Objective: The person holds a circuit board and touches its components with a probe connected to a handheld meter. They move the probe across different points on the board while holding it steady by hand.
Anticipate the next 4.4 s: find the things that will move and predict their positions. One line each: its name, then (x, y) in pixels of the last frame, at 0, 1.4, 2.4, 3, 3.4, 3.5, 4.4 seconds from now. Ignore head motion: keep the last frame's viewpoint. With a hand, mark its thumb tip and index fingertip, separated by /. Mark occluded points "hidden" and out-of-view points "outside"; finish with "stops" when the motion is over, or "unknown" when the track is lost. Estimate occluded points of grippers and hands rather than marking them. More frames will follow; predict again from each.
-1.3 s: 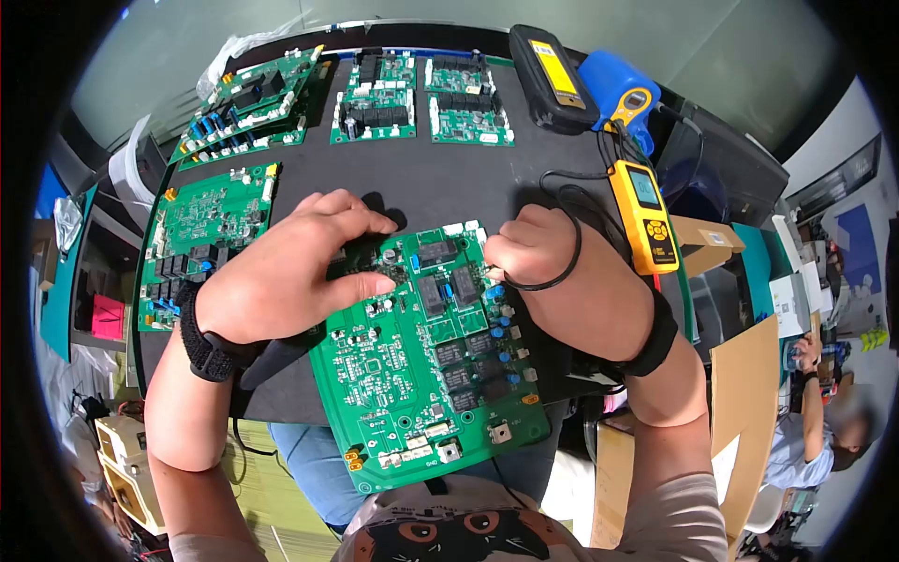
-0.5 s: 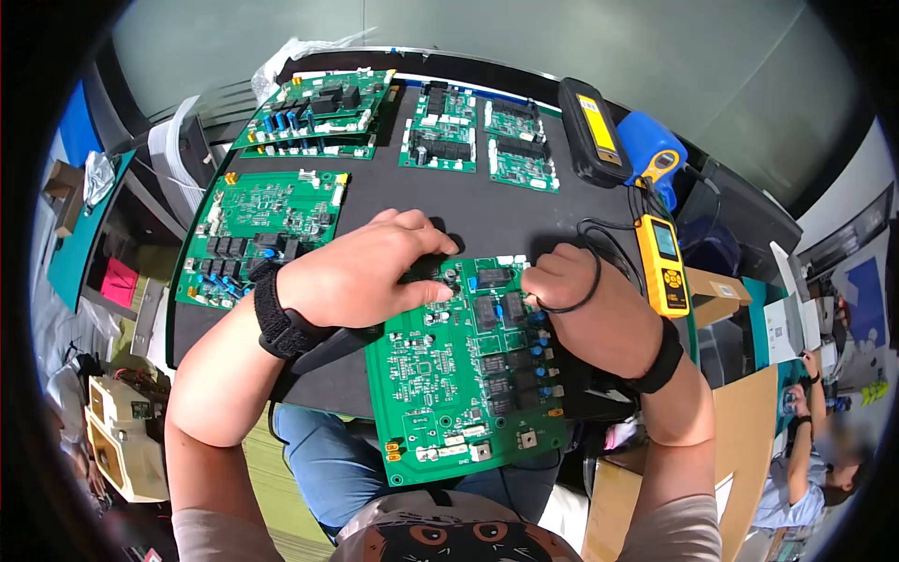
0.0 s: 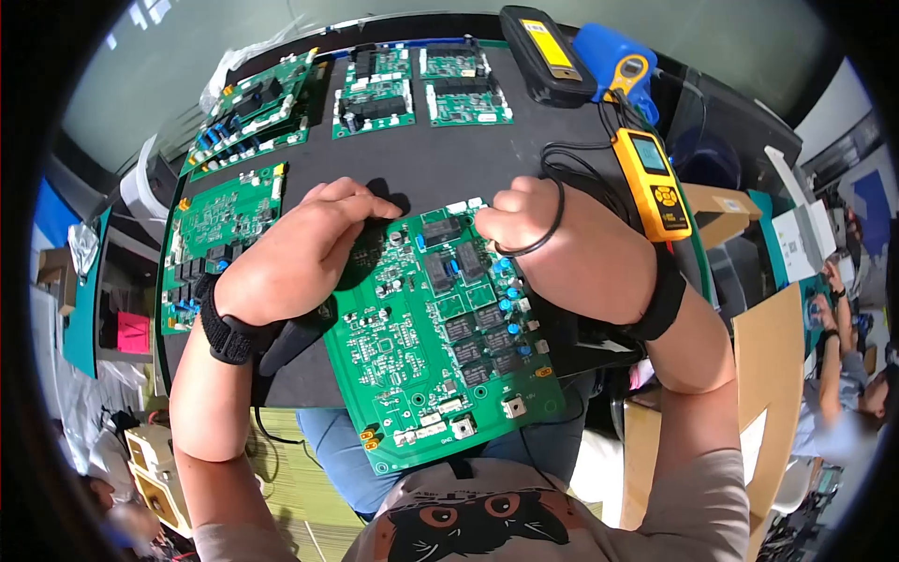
black cabled probe with metal tip: (500, 251) (501, 236) (500, 235) (500, 233) (500, 235) (500, 235) (505, 225)

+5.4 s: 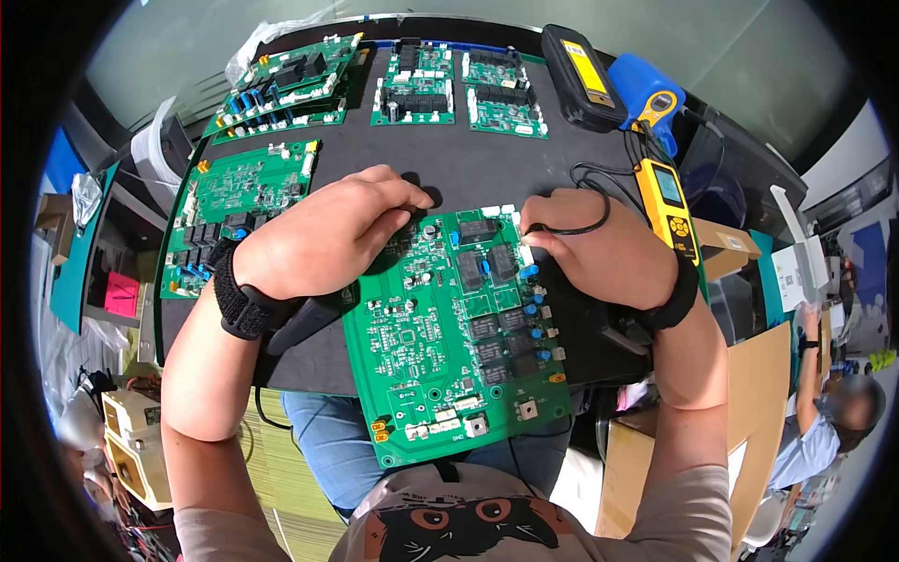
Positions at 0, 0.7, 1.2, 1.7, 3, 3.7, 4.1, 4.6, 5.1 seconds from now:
large green circuit board: (454, 337) (452, 337) (450, 337) (451, 333) (450, 340) (451, 323) (450, 313) (452, 302) (456, 305)
black cabled probe with metal tip: (539, 228) (533, 236) (534, 232) (534, 232) (533, 234) (535, 200) (534, 202) (542, 194) (544, 191)
left hand: (393, 217)/(423, 203) (394, 216)/(421, 204) (414, 251)/(405, 202) (411, 258)/(397, 209) (405, 254)/(384, 224) (412, 230)/(399, 215) (412, 213)/(403, 206) (409, 203)/(407, 203) (416, 205)/(412, 203)
right hand: (535, 240)/(532, 230) (544, 243)/(533, 235) (533, 245)/(529, 236) (537, 241)/(526, 231) (536, 242)/(531, 233) (534, 211)/(536, 205) (529, 207)/(529, 197) stops

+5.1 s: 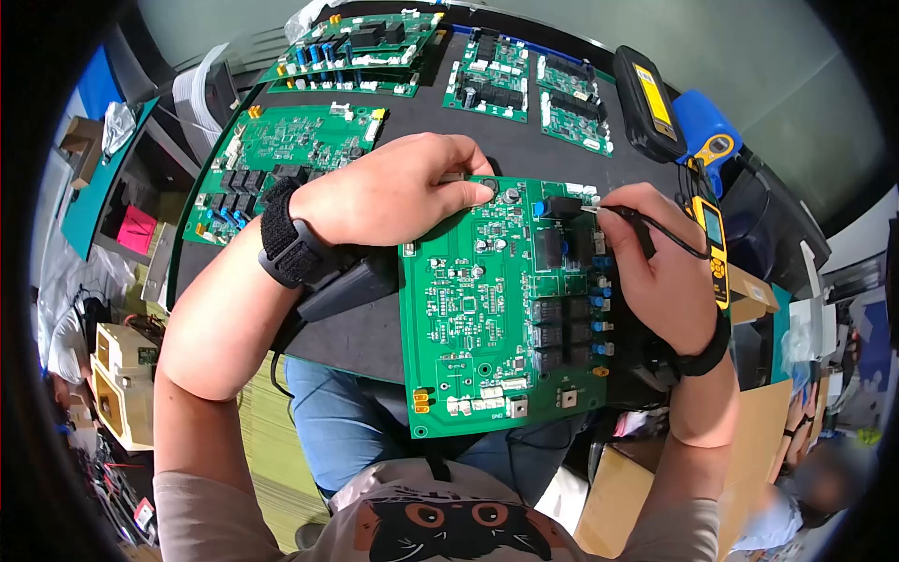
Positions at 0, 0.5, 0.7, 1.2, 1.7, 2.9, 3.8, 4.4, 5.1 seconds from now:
large green circuit board: (507, 305) (505, 307) (506, 308) (507, 310) (500, 310) (496, 314) stops
black cabled probe with metal tip: (618, 211) (616, 209) (611, 207) (680, 194) (552, 343) (487, 363) (475, 370) (470, 365) hidden
left hand: (487, 196)/(480, 194) (485, 200)/(474, 186) (483, 201)/(470, 188) (483, 202)/(473, 194) (482, 202)/(471, 193) (471, 214)/(458, 196) (471, 217)/(461, 197) (471, 219)/(461, 199) (462, 217)/(461, 197)
right hand: (605, 220)/(609, 214) (605, 221)/(604, 207) (600, 218)/(599, 203) (660, 203)/(668, 186) (554, 345)/(543, 331) (499, 368)/(470, 355) (501, 393)/(470, 366) (500, 393)/(470, 363) (502, 382)/(476, 363)

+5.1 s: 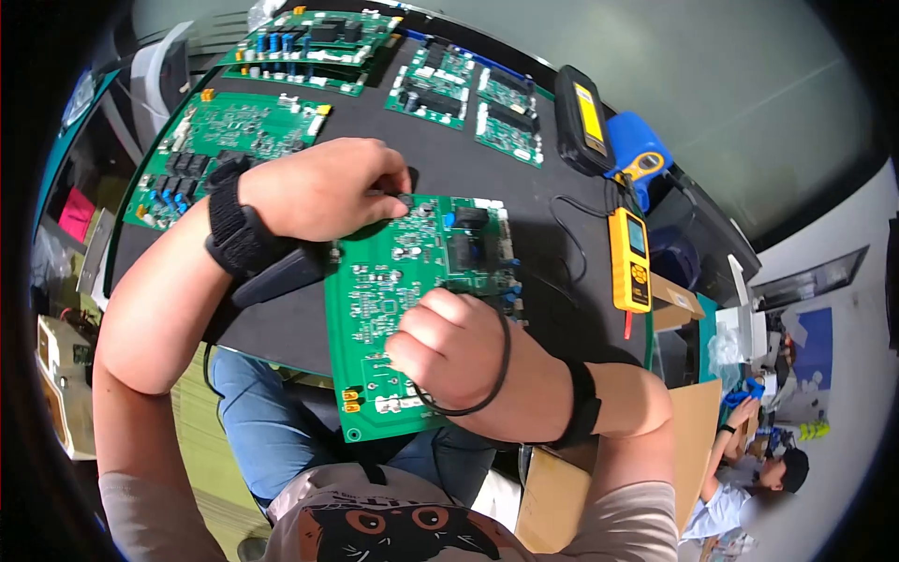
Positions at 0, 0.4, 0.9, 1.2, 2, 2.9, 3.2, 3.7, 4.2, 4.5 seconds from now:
black cabled probe with metal tip: hidden hidden (402, 357) (401, 355) (416, 339) (420, 347) (438, 359) (432, 369) hidden hidden
left hand: (393, 215)/(393, 196) (396, 203)/(415, 155) (407, 185)/(419, 132) (406, 186)/(418, 133) (408, 189)/(416, 134) (407, 197)/(417, 140) stops
right hand: (429, 375)/(404, 354) (414, 384)/(412, 360) (425, 372)/(404, 353) (425, 373)/(405, 353) (421, 351)/(411, 334) (446, 356)/(426, 343) (468, 369)/(447, 353) (462, 371)/(439, 364) (459, 370)/(434, 369) (460, 359)/(438, 349)

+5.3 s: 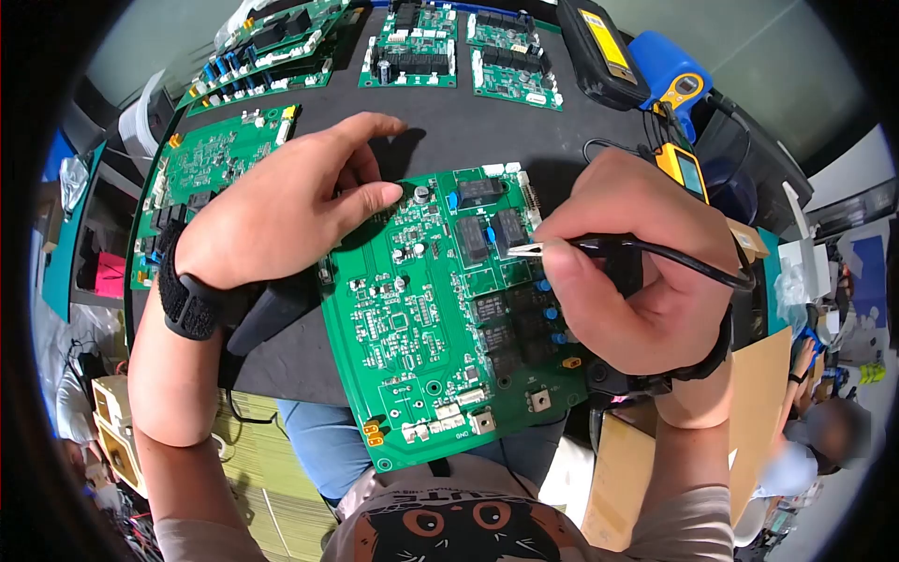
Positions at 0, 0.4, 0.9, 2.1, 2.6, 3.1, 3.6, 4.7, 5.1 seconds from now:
large green circuit board: (444, 313) (448, 313) (445, 313) (441, 313) (446, 300) (450, 282) stops
black cabled probe with metal tip: (576, 247) (612, 292) (611, 302) (552, 263) (588, 188) (610, 147) (602, 144) stops
left hand: (389, 196)/(400, 133) (390, 198)/(401, 134) (393, 199)/(402, 133) (390, 198)/(401, 133) (382, 214)/(395, 188) (387, 187)/(404, 160) (398, 176)/(415, 155) (369, 212)/(422, 156) (356, 216)/(422, 153)
right hand: (551, 260)/(546, 252) (588, 288)/(576, 282) (577, 303)/(575, 282) (530, 281)/(521, 262) (539, 233)/(540, 192) (610, 128)/(569, 139) (591, 127)/(557, 140) stops

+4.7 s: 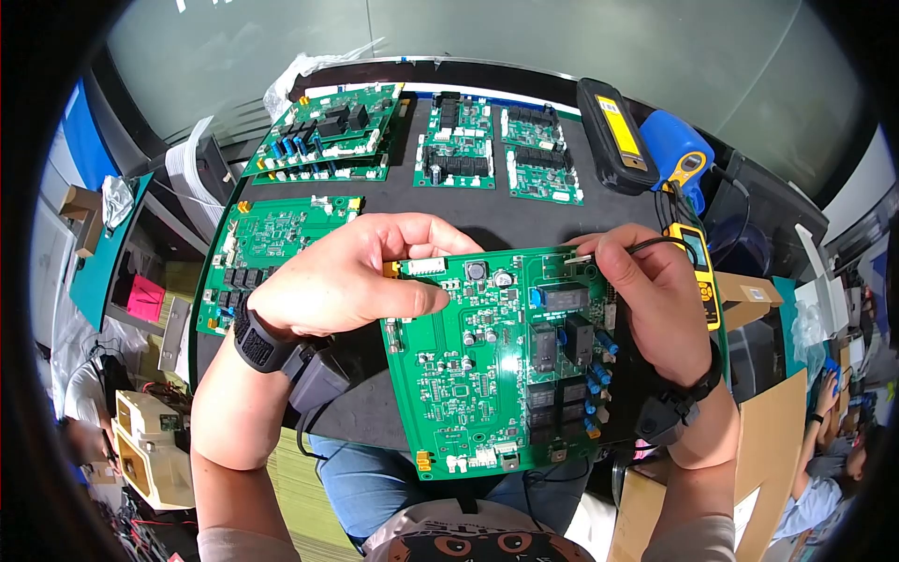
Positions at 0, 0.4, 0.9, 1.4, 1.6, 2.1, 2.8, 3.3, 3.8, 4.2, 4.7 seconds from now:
black cabled probe with metal tip: (607, 254) (605, 253) (606, 251) (607, 252) (606, 250) (603, 252) (572, 249) (598, 243) (544, 327) (531, 355) (525, 354)
left hand: (439, 308)/(476, 266) (429, 310)/(476, 264) (407, 297)/(481, 255) (398, 292)/(472, 256) (400, 294)/(478, 257) (406, 289)/(479, 257) (437, 277)/(464, 264) (437, 277)/(458, 270) (438, 271)/(452, 266) (440, 271)/(450, 267) (444, 273)/(445, 269)
right hand: (598, 246)/(575, 248) (598, 245)/(575, 249) (599, 243)/(575, 252) (600, 244)/(574, 250) (599, 244)/(575, 249) (593, 244)/(573, 248) (554, 248)/(543, 255) (579, 245)/(579, 233) (531, 344)/(527, 321) (520, 374)/(512, 355) (516, 374)/(510, 355)

